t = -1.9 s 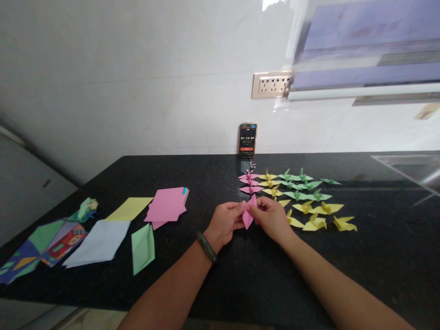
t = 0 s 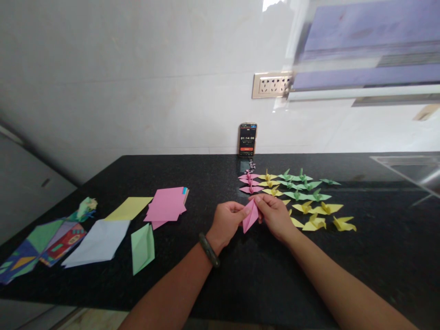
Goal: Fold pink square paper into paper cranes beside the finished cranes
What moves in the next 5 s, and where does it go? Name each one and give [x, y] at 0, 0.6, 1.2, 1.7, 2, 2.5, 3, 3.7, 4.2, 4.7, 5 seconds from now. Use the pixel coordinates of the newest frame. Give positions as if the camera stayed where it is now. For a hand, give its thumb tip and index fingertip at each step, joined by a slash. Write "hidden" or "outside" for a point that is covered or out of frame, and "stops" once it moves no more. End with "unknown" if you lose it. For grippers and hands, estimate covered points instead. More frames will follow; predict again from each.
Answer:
partly folded pink paper crane: [250, 214] [250, 215] [251, 208] [253, 205] [251, 208] [249, 203] [248, 205] [242, 206] [239, 205] stops
left hand: [253, 209]/[249, 213] [251, 206]/[250, 211] [253, 208]/[252, 214] [248, 206]/[248, 206] [252, 215]/[253, 206] [256, 209]/[254, 210] [251, 205]/[251, 213] [246, 201]/[249, 203] [236, 193]/[241, 199] [240, 195]/[243, 201] [238, 196]/[240, 204]
right hand: [255, 197]/[248, 200] [251, 200]/[251, 206] [254, 198]/[253, 202] [258, 193]/[261, 206] [255, 196]/[253, 201] [252, 199]/[256, 208] [251, 202]/[253, 209] [251, 204]/[246, 201] [248, 209]/[246, 200] stops

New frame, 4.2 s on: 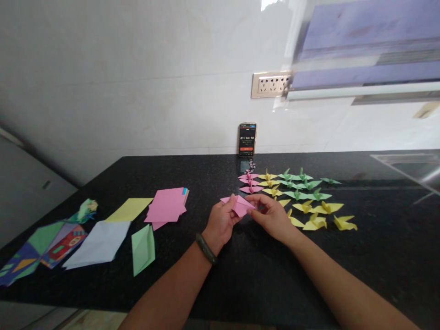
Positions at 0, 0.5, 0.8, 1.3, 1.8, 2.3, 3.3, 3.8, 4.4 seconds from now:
partly folded pink paper crane: [239, 205] [239, 206] [238, 206] [237, 206] [237, 207] [239, 207] [250, 212] [246, 200] [248, 205]
left hand: [236, 193]/[241, 199] [239, 195]/[243, 201] [238, 196]/[240, 204] [237, 196]/[239, 204] [237, 196]/[240, 206] [237, 196]/[240, 204] [248, 204]/[250, 212] [248, 204]/[245, 203] [254, 208]/[250, 205]
right hand: [248, 209]/[245, 200] [248, 206]/[246, 204] [249, 208]/[243, 203] [249, 209]/[242, 205] [248, 212]/[241, 202] [251, 207]/[243, 203] [253, 204]/[252, 206] [268, 191]/[264, 190] [257, 200]/[254, 202]

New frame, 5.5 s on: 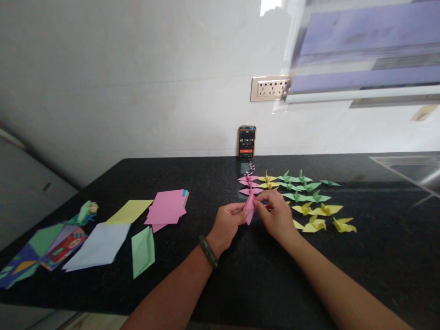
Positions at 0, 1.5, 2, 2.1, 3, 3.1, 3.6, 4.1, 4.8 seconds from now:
partly folded pink paper crane: [249, 208] [241, 202] [244, 200] [243, 201] [248, 213] [250, 217] [253, 208] [254, 208] [251, 209]
left hand: [253, 210]/[254, 205] [246, 206]/[248, 198] [236, 196]/[245, 198] [234, 195]/[245, 199] [248, 204]/[249, 217] [251, 207]/[251, 221] [250, 210]/[250, 208] [246, 214]/[252, 209] [254, 208]/[251, 224]
right hand: [257, 201]/[257, 202] [251, 211]/[243, 207] [250, 210]/[240, 203] [246, 213]/[238, 203] [249, 202]/[248, 207] [249, 202]/[250, 210] [258, 198]/[258, 207] [263, 195]/[263, 205] [255, 198]/[256, 207]

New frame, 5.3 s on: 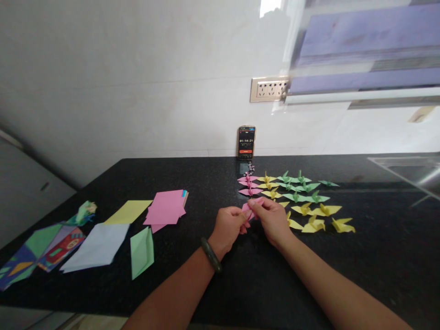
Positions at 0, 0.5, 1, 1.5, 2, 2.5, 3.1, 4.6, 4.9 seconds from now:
partly folded pink paper crane: [250, 210] [252, 210] [252, 210] [249, 219] [255, 221] [244, 208] [244, 209] [242, 209] [244, 215]
left hand: [253, 208]/[249, 222] [253, 211]/[251, 223] [250, 213]/[247, 226] [249, 210]/[253, 216] [255, 216]/[254, 221] [244, 205]/[245, 210] [246, 205]/[248, 210] [246, 207]/[245, 212] [249, 208]/[249, 212]
right hand: [250, 200]/[250, 209] [255, 198]/[256, 208] [256, 198]/[258, 209] [248, 205]/[251, 214] [253, 198]/[252, 211] [247, 203]/[246, 203] [246, 204]/[247, 205] [244, 207]/[248, 215] [245, 210]/[249, 220]

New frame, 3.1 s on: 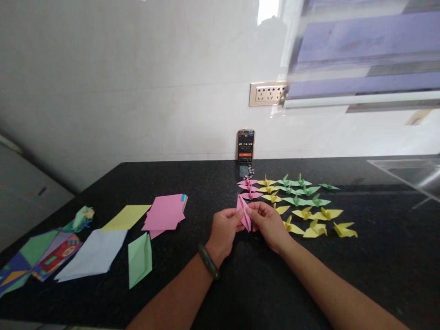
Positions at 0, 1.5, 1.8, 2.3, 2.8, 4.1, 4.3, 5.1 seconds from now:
left hand: [245, 210]/[248, 215] [246, 212]/[245, 217] [249, 213]/[248, 217] [242, 209]/[242, 218] [244, 211]/[245, 220] [238, 206]/[238, 214] [241, 208]/[242, 215] [242, 208]/[248, 207]
right hand: [246, 208]/[247, 210] [244, 212]/[248, 220] [245, 215]/[249, 225] [242, 214]/[247, 221] [242, 213]/[247, 224] [239, 217]/[242, 230] [239, 219]/[247, 233] [251, 218]/[240, 217]

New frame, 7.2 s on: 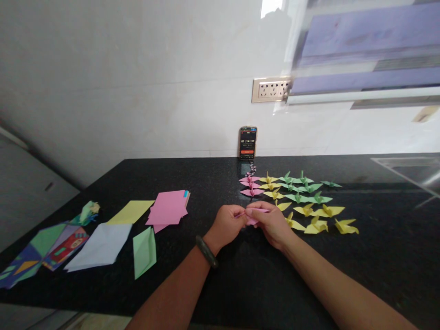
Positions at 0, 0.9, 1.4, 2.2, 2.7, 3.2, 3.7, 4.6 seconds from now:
partly folded pink paper crane: [252, 218] [248, 209] [247, 204] [242, 209] [243, 208] [242, 209] [244, 208] [246, 205]
left hand: [251, 214]/[249, 225] [248, 206]/[247, 210] [244, 202]/[243, 206] [244, 203]/[242, 208] [249, 209]/[249, 211] [250, 209]/[248, 212] [249, 210]/[249, 214] [244, 210]/[246, 219]
right hand: [247, 210]/[248, 211] [254, 201]/[252, 204] [257, 197]/[256, 208] [248, 212]/[248, 213] [249, 207]/[249, 211] [249, 211]/[250, 213] [249, 209]/[252, 212] [249, 210]/[251, 218]

